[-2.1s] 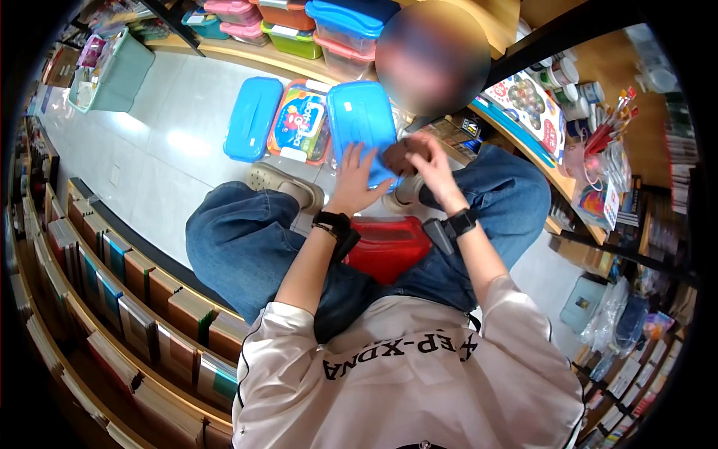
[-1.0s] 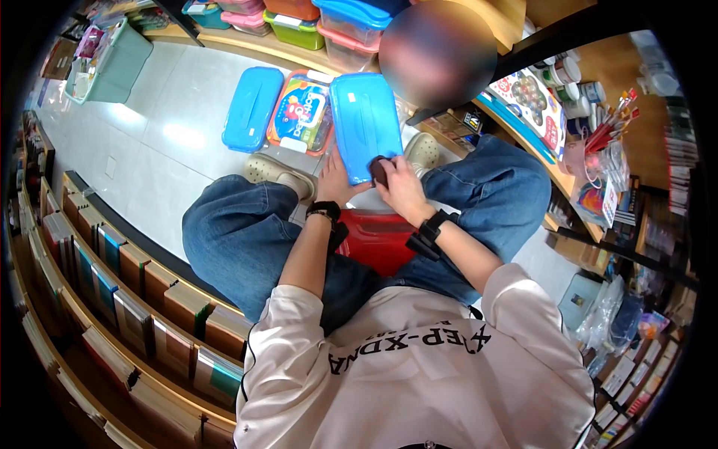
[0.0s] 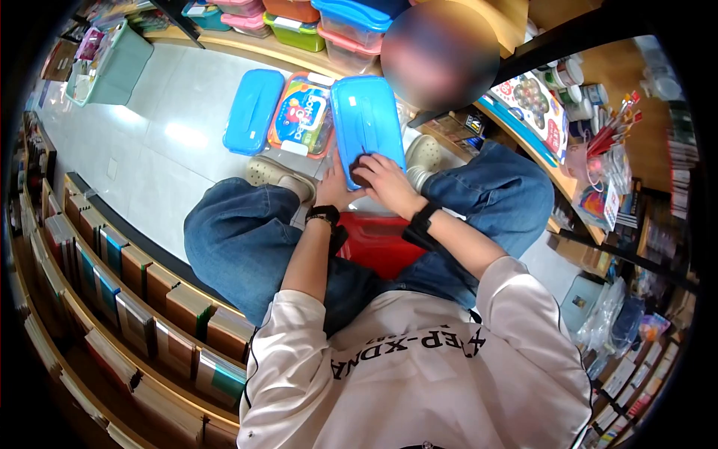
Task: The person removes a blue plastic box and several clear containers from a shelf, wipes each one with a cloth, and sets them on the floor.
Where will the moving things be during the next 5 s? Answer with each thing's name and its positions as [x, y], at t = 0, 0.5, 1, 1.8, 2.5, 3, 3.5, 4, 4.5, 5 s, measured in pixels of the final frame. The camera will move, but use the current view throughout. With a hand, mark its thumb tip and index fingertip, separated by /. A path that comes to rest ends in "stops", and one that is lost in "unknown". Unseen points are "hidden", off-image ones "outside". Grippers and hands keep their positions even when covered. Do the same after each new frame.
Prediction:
brown cloth: [360, 171] [403, 115] [384, 134] [403, 120] [382, 86] [405, 156] [350, 64] [382, 72] [406, 148] [390, 201]
right hand: [369, 185]/[359, 171] [407, 119]/[404, 102] [387, 147]/[384, 129] [411, 115]/[410, 103] [386, 98]/[378, 84] [401, 163]/[400, 150] [353, 66]/[348, 55] [381, 71]/[382, 66] [401, 144]/[407, 137] [394, 183]/[388, 191]

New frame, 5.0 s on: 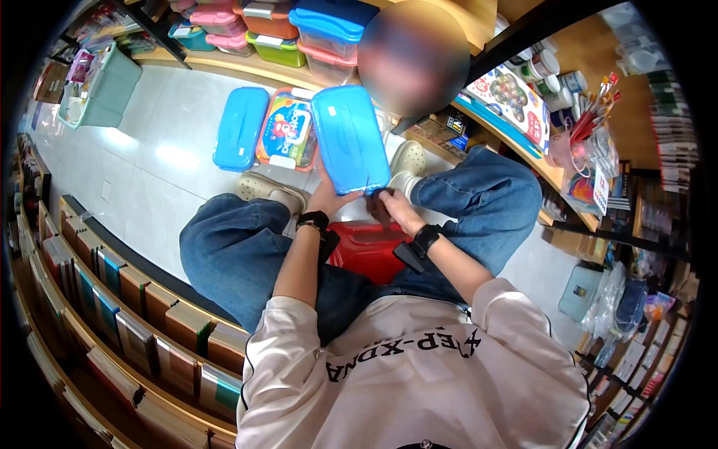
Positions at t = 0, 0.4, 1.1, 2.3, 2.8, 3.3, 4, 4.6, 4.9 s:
clear plastic box with blue lid: [350, 138] [350, 140] [353, 139] [353, 135] [351, 137] [351, 141] [351, 141] [350, 141] [368, 144]
brown cloth: [378, 207] [374, 134] [368, 107] [343, 162] [359, 190] [414, 153] [335, 217] [391, 153] [409, 166]
left hand: [358, 193]/[320, 152] [360, 192]/[320, 152] [358, 189]/[313, 154] [353, 202]/[350, 184] [308, 191]/[306, 182] [327, 178]/[326, 169] [326, 191]/[321, 168] [340, 179]/[322, 153] [353, 178]/[338, 154]
right hand: [380, 189]/[375, 196] [377, 140]/[376, 124] [365, 110]/[368, 97] [321, 190]/[314, 179] [345, 215]/[342, 215] [417, 145]/[418, 138] [337, 199]/[329, 201] [394, 141]/[392, 137] [414, 153]/[410, 149]

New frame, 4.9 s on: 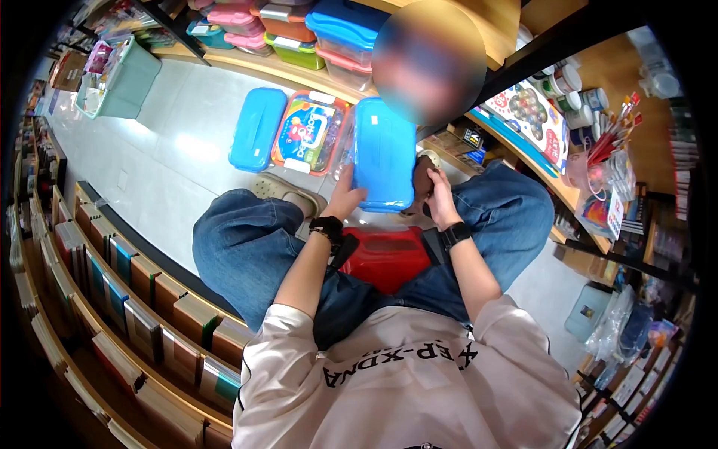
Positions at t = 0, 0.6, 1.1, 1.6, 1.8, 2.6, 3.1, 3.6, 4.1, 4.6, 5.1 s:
clear plastic box with blue lid: [383, 154] [356, 153] [351, 156] [348, 157] [348, 157] [352, 154] [352, 152] [347, 151] [346, 151] [352, 151] [365, 164]
brown cloth: [423, 178] [359, 175] [363, 130] [338, 108] [348, 137] [343, 113] [357, 165] [365, 143] [354, 106] [391, 184] [405, 163]
left hand: [365, 188]/[352, 163] [343, 174]/[336, 167] [339, 168]/[326, 158] [337, 167]/[325, 157] [337, 168]/[325, 157] [338, 161]/[326, 153] [338, 162]/[326, 153] [343, 161]/[326, 152] [345, 160]/[324, 152] [336, 159]/[331, 162] [342, 158]/[327, 151]
right hand: [428, 166]/[425, 161] [360, 185]/[365, 167] [371, 136]/[370, 121] [343, 124]/[334, 107] [356, 168]/[342, 145] [348, 122]/[342, 103] [366, 190]/[354, 172] [372, 161]/[362, 143] [359, 115]/[352, 101] [393, 177]/[392, 168] [411, 151]/[408, 142]

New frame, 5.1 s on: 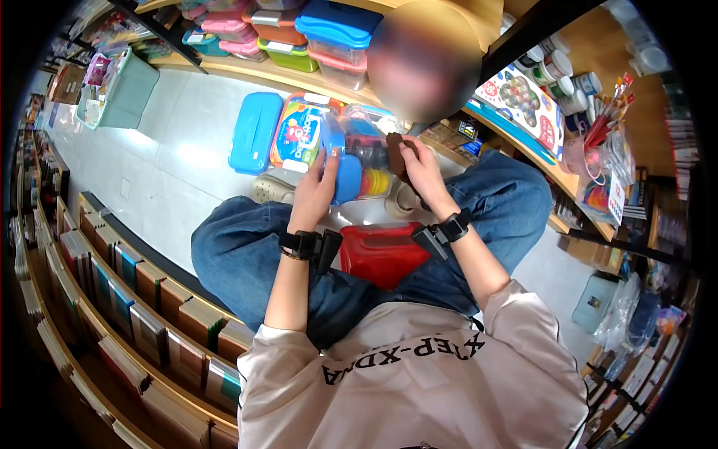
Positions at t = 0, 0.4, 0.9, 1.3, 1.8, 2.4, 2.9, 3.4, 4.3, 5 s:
clear plastic box with blue lid: [359, 159] [347, 140] [331, 134] [338, 126] [335, 126] [334, 122] [331, 123] [337, 127] [325, 137] [325, 135]
brown cloth: [398, 156] [361, 113] [348, 121] [358, 122] [356, 142] [357, 147] [353, 140] [360, 136] [194, 107] [344, 92]
left hand: [334, 153]/[321, 148] [331, 130]/[315, 117] [312, 120]/[304, 115] [319, 110]/[308, 110] [316, 111]/[303, 105] [315, 109]/[304, 107] [322, 117]/[299, 109] [315, 107]/[301, 110] [347, 133]/[324, 120] [328, 119]/[304, 118]
right hand: [403, 143]/[400, 136] [368, 107]/[364, 96] [349, 140]/[339, 120] [363, 142]/[351, 118] [362, 163]/[344, 142] [364, 170]/[343, 147] [362, 156]/[347, 135] [362, 150]/[351, 131] [204, 117]/[186, 116] [353, 89]/[337, 63]

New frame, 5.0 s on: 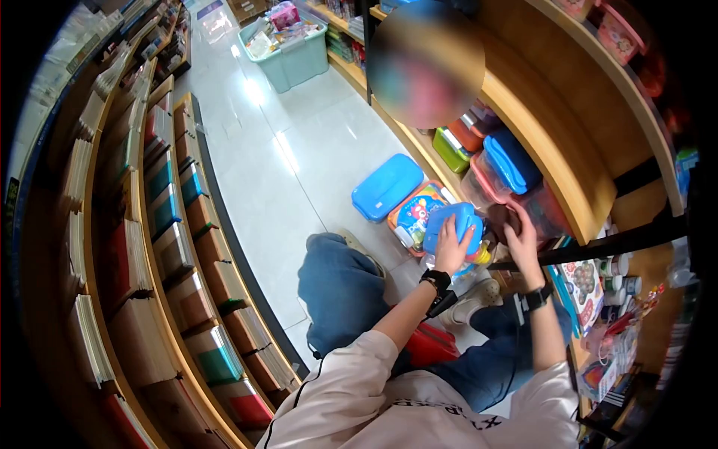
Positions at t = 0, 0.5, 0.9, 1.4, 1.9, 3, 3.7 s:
clear plastic box with blue lid: [460, 236] [473, 240] [479, 236] [480, 231] [473, 260] [476, 258] [475, 253]
brown cloth: [501, 221] [494, 273] [460, 260] [441, 380] [577, 172] [485, 284] [485, 266]
left hand: [472, 227]/[451, 212] [482, 229]/[462, 213] [480, 252]/[472, 224] [484, 252]/[465, 218] [483, 261]/[460, 226] [475, 243]/[459, 229] [473, 237]/[465, 220]
right hand: [508, 223]/[509, 200] [506, 261]/[502, 253] [477, 282]/[453, 263] [489, 405]/[445, 409] [575, 178]/[573, 165] [498, 279]/[506, 257] [499, 260]/[505, 245]

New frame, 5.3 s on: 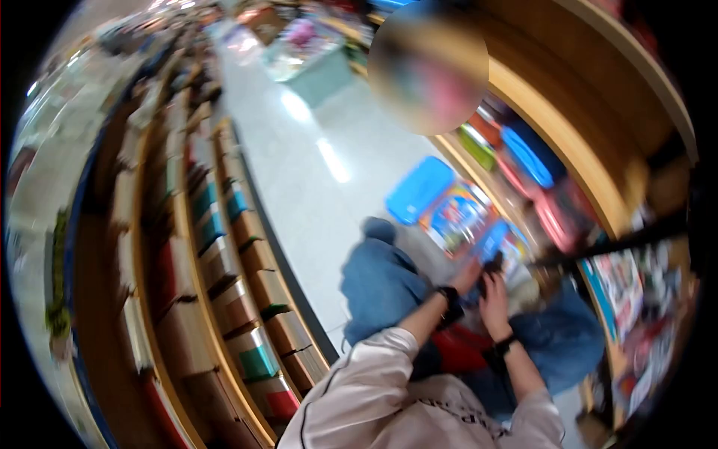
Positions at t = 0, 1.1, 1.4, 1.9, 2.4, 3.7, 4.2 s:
clear plastic box with blue lid: [499, 251] [490, 263] [492, 268] [500, 267] [512, 255] [512, 256] [473, 239]
brown cloth: [491, 273] [505, 262] [489, 299] [503, 314] [549, 255] [530, 276] [513, 242]
left hand: [478, 269]/[480, 257] [481, 257]/[479, 243] [481, 258]/[473, 245] [483, 246]/[475, 250] [505, 237]/[500, 225] [505, 226]/[502, 218] [457, 223]/[437, 213]
right hand: [482, 296]/[486, 272] [494, 279]/[499, 256] [480, 321]/[484, 302] [513, 307]/[513, 295] [550, 260]/[559, 241] [528, 281]/[540, 264] [513, 250]/[519, 228]

